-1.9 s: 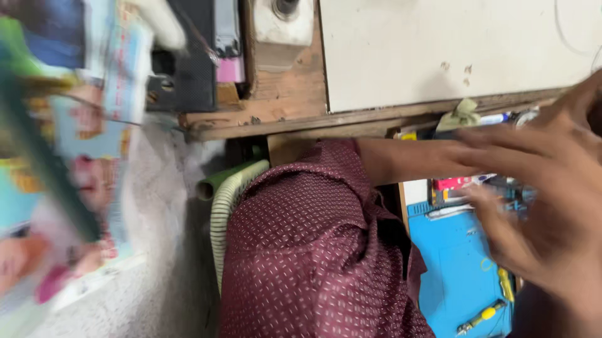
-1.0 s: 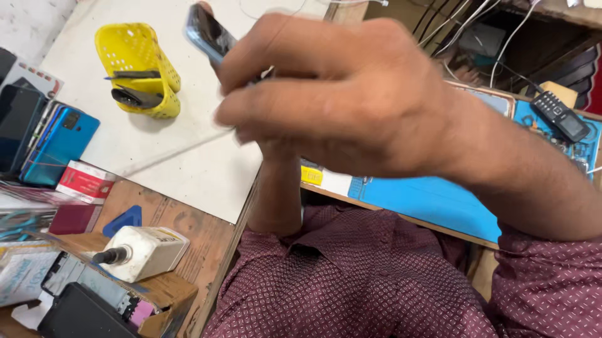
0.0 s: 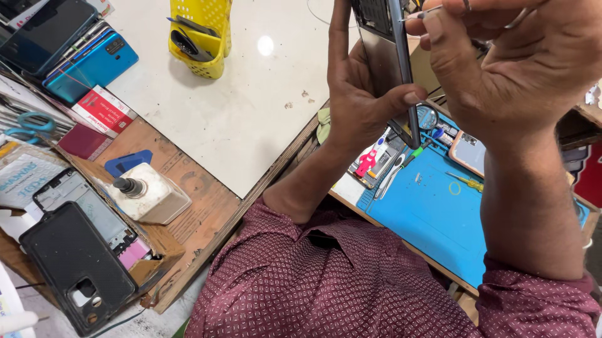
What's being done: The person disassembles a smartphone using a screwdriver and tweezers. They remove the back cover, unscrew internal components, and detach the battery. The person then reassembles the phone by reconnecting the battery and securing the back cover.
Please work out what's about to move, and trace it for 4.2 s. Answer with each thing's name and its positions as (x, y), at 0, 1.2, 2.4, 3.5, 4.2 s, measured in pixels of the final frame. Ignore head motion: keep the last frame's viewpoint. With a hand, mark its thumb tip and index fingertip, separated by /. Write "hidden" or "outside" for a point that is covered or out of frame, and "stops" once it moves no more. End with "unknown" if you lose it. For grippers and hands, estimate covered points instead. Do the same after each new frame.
light blue smartphone without back cover: (388, 58) (461, 135) (477, 204) (467, 209) (467, 209)
SIM ejector pin with small pink tag: (419, 15) hidden hidden (518, 206) (519, 207)
left hand: (420, 91)/(346, 1) (480, 152)/(456, 85) (476, 220)/(491, 165) (469, 219)/(474, 167) (471, 219)/(472, 169)
right hand: (437, 33)/(433, 18) (540, 166)/(569, 142) (497, 205)/(493, 208) (499, 203)/(499, 202) (504, 210)/(505, 208)

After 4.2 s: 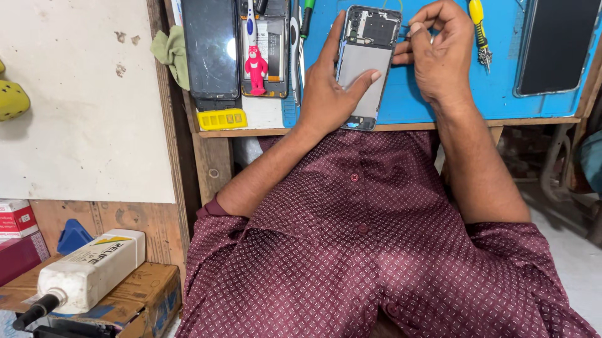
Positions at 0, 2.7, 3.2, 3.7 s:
light blue smartphone without back cover: (365, 68) (265, 65) (255, 63) (168, 76)
SIM ejector pin with small pink tag: (409, 31) (335, 19) stops
left hand: (377, 74)/(339, 11) (254, 48)/outside (237, 48)/outside (102, 54)/(111, 45)

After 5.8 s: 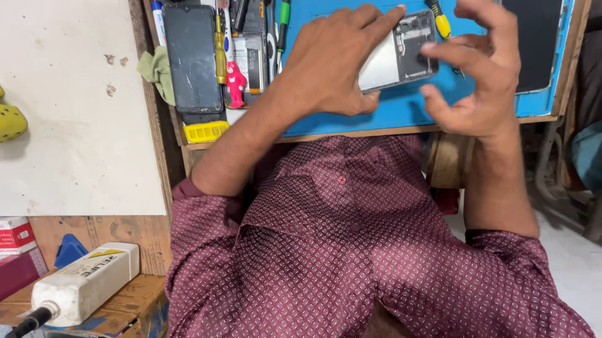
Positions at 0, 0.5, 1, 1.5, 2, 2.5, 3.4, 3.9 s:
light blue smartphone without back cover: (386, 56) (434, 35) (383, 43) (383, 46) (382, 48) (382, 47) (406, 34) (407, 30)
left hand: (371, 96)/(402, 5) (352, 22)/outside (410, 40)/(384, 28) (412, 42)/(399, 45) (413, 46)/(399, 49) (413, 46)/(400, 49) (414, 78)/outside (419, 86)/outside
right hand: (424, 81)/(434, 45) (438, 59)/(449, 48) (411, 77)/(407, 58) (407, 74)/(409, 64) (407, 72)/(410, 65) (408, 67)/(410, 58) (431, 46)/(433, 26) (440, 10)/outside

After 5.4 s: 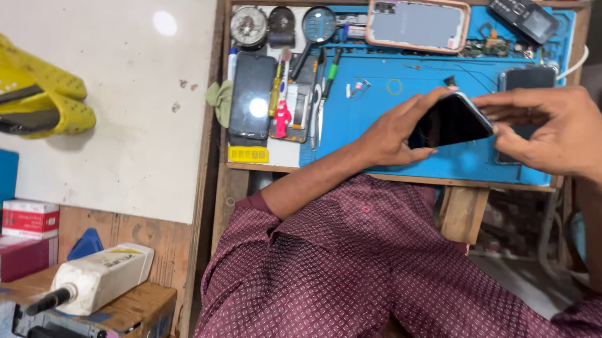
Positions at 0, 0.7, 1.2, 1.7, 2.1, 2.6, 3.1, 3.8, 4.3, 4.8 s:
light blue smartphone without back cover: (450, 122) (451, 122) (457, 128) (460, 136) (449, 140) (419, 123) (409, 85) (409, 87) (411, 88) (412, 92)
left hand: (433, 154)/(452, 89) (434, 152)/(454, 89) (434, 156)/(456, 95) (434, 159)/(471, 103) (422, 128)/(474, 115) (422, 94)/(467, 85) (434, 114)/(395, 42) (429, 102)/(402, 48) (432, 115)/(390, 48) (435, 119)/(396, 51)
right hand: (494, 130)/(480, 100) (495, 125)/(477, 85) (488, 124)/(467, 95) (492, 121)/(491, 106) (494, 135)/(494, 123) (434, 146)/(436, 129) (420, 135)/(429, 111) (430, 128)/(431, 101) (436, 119)/(437, 105) (454, 107)/(453, 74)

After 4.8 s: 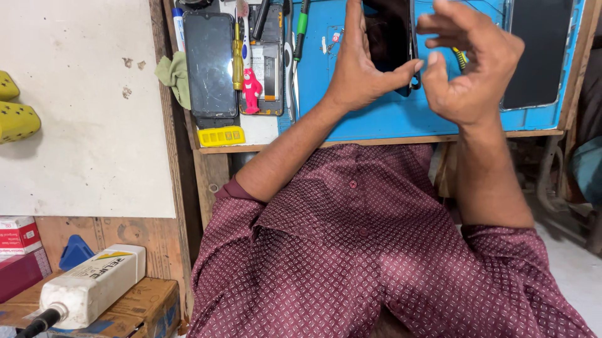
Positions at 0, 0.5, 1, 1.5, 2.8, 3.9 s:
light blue smartphone without back cover: (389, 36) (397, 32) (406, 31) (421, 36) (395, 35) (376, 46)
left hand: (418, 66)/outside (420, 70)/outside (423, 75)/outside (428, 82)/outside (411, 75)/outside (327, 21)/(381, 16)
right hand: (440, 53)/(437, 8) (429, 26)/outside (441, 16)/outside (473, 20)/(468, 9) (430, 64)/(444, 0) (357, 109)/(416, 56)

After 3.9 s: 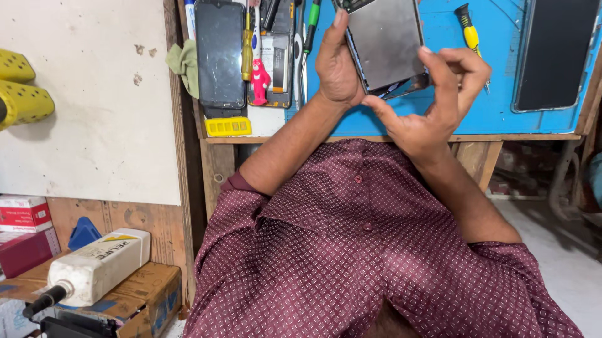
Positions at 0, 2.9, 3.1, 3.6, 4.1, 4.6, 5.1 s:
light blue smartphone without back cover: (386, 39) (266, 26) (269, 31) (284, 37) (287, 37) (331, 45) (350, 60)
left hand: (336, 13)/(392, 9) (249, 26)/outside (250, 29)/outside (264, 28)/outside (279, 38)/outside (321, 38)/outside (346, 53)/(368, 15)
right hand: (364, 104)/(426, 49) (525, 85)/(590, 51) (555, 85)/outside (556, 98)/outside (572, 79)/(580, 67) (556, 93)/(564, 89) (561, 84)/(566, 85)

